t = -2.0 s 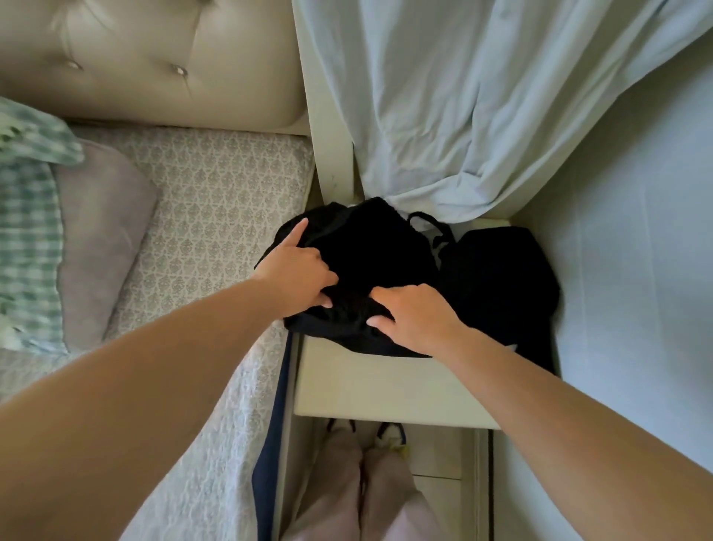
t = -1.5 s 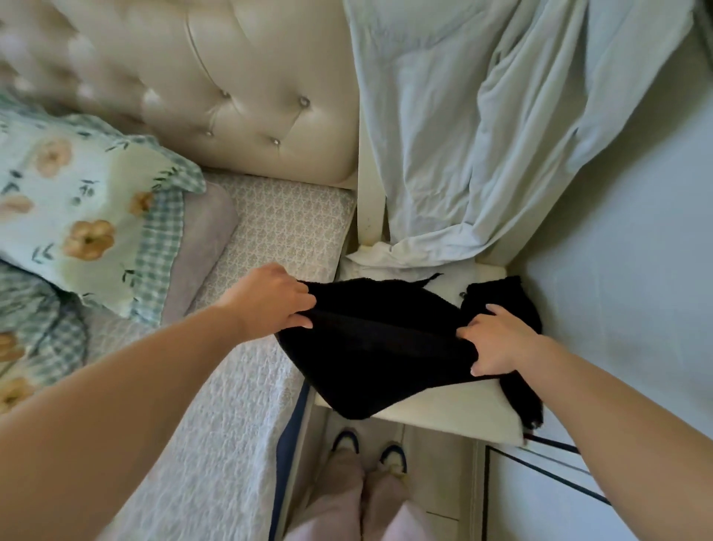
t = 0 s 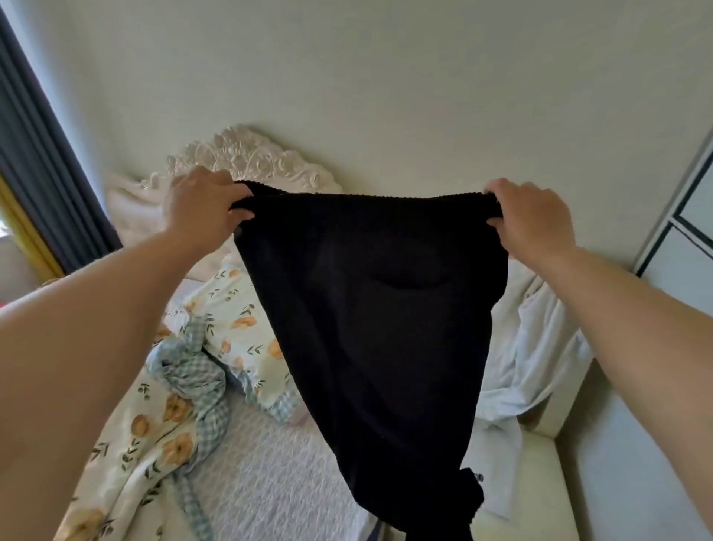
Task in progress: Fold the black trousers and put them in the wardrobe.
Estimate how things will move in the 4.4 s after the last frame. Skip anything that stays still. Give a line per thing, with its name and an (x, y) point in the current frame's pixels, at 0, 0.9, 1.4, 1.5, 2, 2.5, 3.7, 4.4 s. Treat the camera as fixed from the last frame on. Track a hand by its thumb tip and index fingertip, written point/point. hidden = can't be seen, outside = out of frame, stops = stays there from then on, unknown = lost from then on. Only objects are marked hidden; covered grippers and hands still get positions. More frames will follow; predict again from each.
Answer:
black trousers: (384, 346) (384, 423) (377, 424) (385, 431) (399, 432) (396, 366) (432, 387) (423, 387)
left hand: (251, 202)/(243, 189) (360, 297)/(345, 302) (349, 301)/(335, 303) (345, 331)/(331, 321) (306, 391)/(295, 373) (273, 224)/(281, 220) (390, 405)/(386, 384) (298, 256)/(281, 255)
right hand: (498, 212)/(495, 194) (428, 376)/(410, 352) (420, 400)/(426, 401) (442, 363)/(456, 366) (513, 312)/(517, 318) (522, 247)/(526, 230) (461, 217)/(485, 221) (530, 261)/(543, 247)

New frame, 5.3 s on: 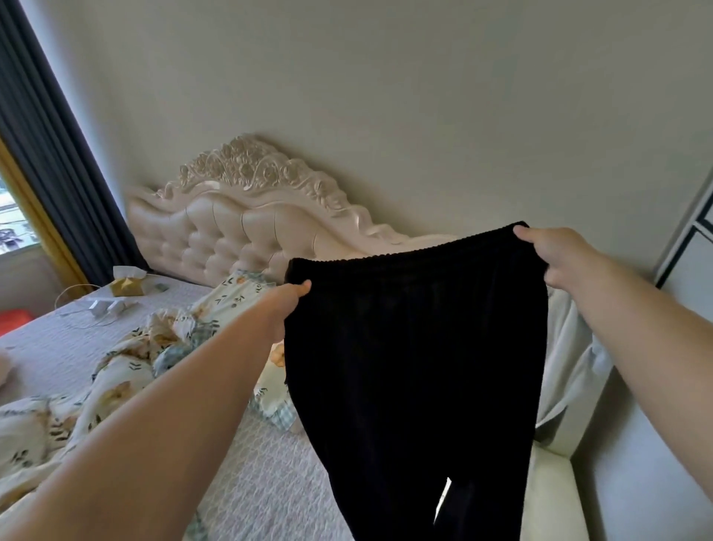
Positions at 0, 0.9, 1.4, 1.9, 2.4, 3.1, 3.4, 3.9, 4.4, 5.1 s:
black trousers: (421, 385) (387, 366) (361, 357) (344, 363) (345, 381) (357, 387) (364, 401) (370, 404) (359, 411) (363, 394)
left hand: (315, 282)/(314, 297) (347, 208)/(356, 221) (298, 187)/(328, 198) (308, 206)/(335, 222) (303, 227)/(327, 241) (322, 265)/(318, 220) (323, 294)/(313, 267) (357, 299)/(353, 260) (357, 297)/(343, 279) (368, 254)/(361, 235)
right hand: (507, 229)/(506, 242) (452, 290)/(448, 294) (411, 394)/(414, 409) (391, 304)/(360, 322) (380, 288)/(383, 267) (409, 252)/(422, 247) (409, 262)/(422, 257) (396, 265)/(406, 256) (371, 302)/(381, 294) (463, 293)/(452, 307)

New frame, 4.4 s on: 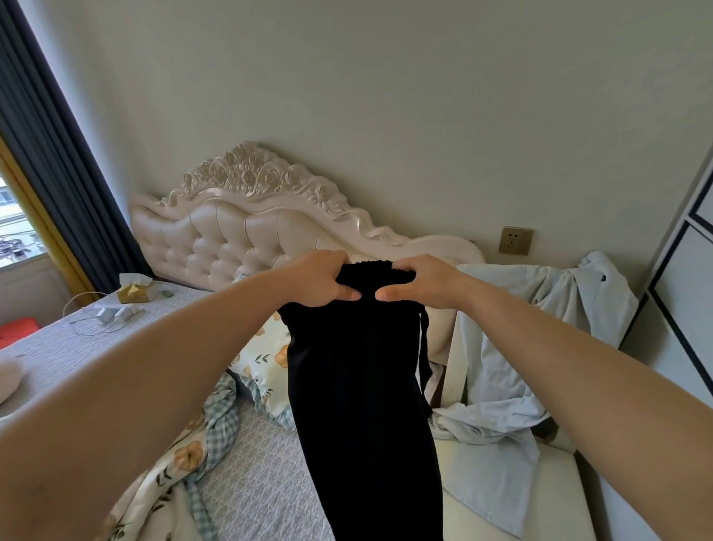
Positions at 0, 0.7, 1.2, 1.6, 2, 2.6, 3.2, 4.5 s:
black trousers: (362, 402) (365, 385) (367, 354) (342, 352) (336, 341) (332, 344) (232, 307) (265, 365)
left hand: (358, 294)/(344, 277) (367, 252)/(360, 234) (346, 200)/(345, 171) (318, 197)/(310, 171) (287, 184)/(277, 163) (244, 176)/(227, 148) (139, 69)/(117, 27) (218, 294)/(192, 268)
right hand: (372, 297)/(380, 289) (459, 288)/(449, 302) (411, 407)/(399, 428) (373, 388)/(345, 426) (368, 362)/(340, 366) (415, 337)/(424, 343) (328, 301)/(320, 303) (300, 347)/(301, 352)

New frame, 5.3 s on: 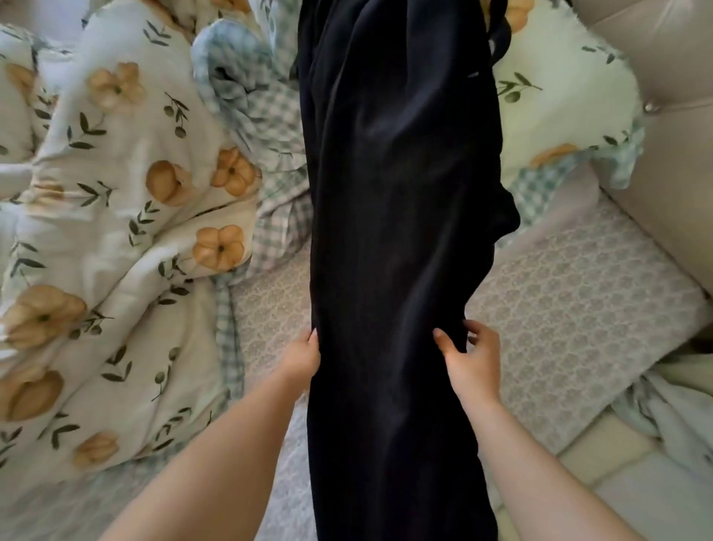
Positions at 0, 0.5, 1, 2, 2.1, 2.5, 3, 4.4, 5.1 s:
black trousers: (401, 262) (394, 301) (395, 332) (370, 393) (368, 391) (368, 404) (372, 415) (331, 492) (342, 441)
left hand: (320, 323)/(325, 335) (348, 469)/(347, 462) (361, 539)/(362, 524) outside outside outside outside outside outside
right hand: (437, 328)/(458, 321) (423, 449)/(424, 437) (406, 522)/(414, 509) outside outside outside outside outside outside

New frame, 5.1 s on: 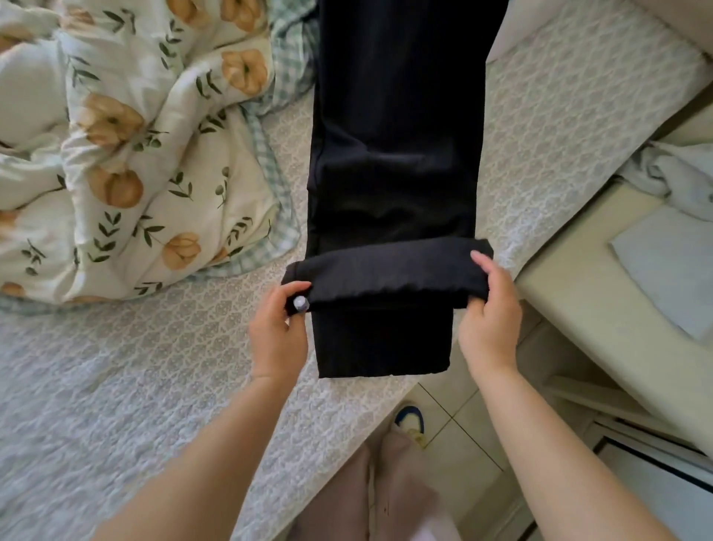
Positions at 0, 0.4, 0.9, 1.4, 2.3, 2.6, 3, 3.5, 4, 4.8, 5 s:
black trousers: (396, 151) (392, 177) (395, 170) (395, 180) (393, 184) (397, 167) outside (383, 29) outside (354, 231) (357, 241)
left hand: (298, 306)/(309, 285) (342, 378)/(335, 332) (303, 337)/(317, 313) (316, 376)/(322, 361) (330, 347)/(296, 331) (327, 357)/(325, 365) (290, 245)/(287, 257) (258, 289)/(254, 313) outside (264, 392)/(254, 369) (294, 440)/(282, 391)
right hand: (477, 300)/(468, 256) (422, 380)/(436, 325) (478, 325)/(457, 300) (443, 365)/(449, 350) (430, 337)/(449, 336) (448, 351)/(451, 358) (483, 232)/(490, 251) (461, 283)/(469, 294) unknown

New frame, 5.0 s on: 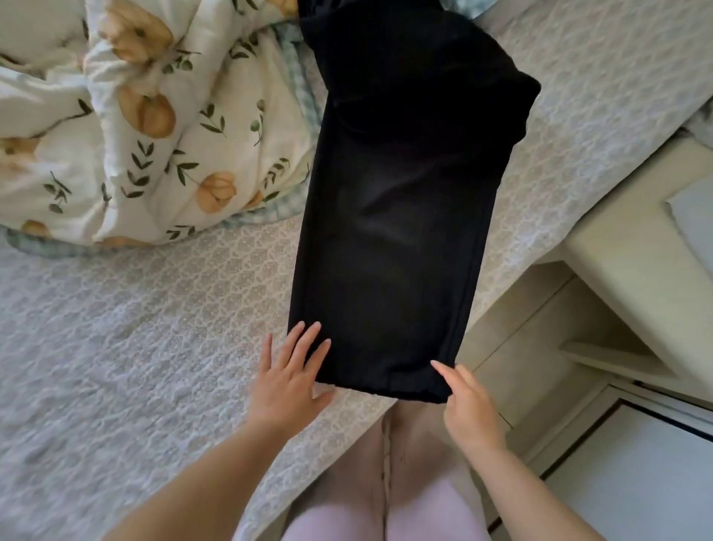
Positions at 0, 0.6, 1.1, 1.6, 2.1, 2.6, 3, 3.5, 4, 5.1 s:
black trousers: (403, 190) (402, 206) (406, 188) (413, 144) (414, 151) (416, 142) (416, 155) (417, 144) (417, 142) (418, 95)
left hand: (336, 389)/(322, 342) (308, 366)/(319, 348) (302, 329)/(312, 331) (340, 213)/(332, 220) (310, 239)/(313, 236) (293, 224)/(306, 219) (311, 241)/(307, 245) (321, 211)/(310, 205) (345, 268)/(358, 215) (307, 140)/(310, 156)
right hand: (457, 398)/(432, 359) (418, 412)/(415, 362) (445, 353)/(429, 345) (454, 237)/(455, 236) (439, 274)/(441, 261) (442, 239)/(450, 248) (456, 275)/(474, 295) (470, 249)/(480, 262) (430, 291)/(431, 230) (498, 190)/(484, 189)

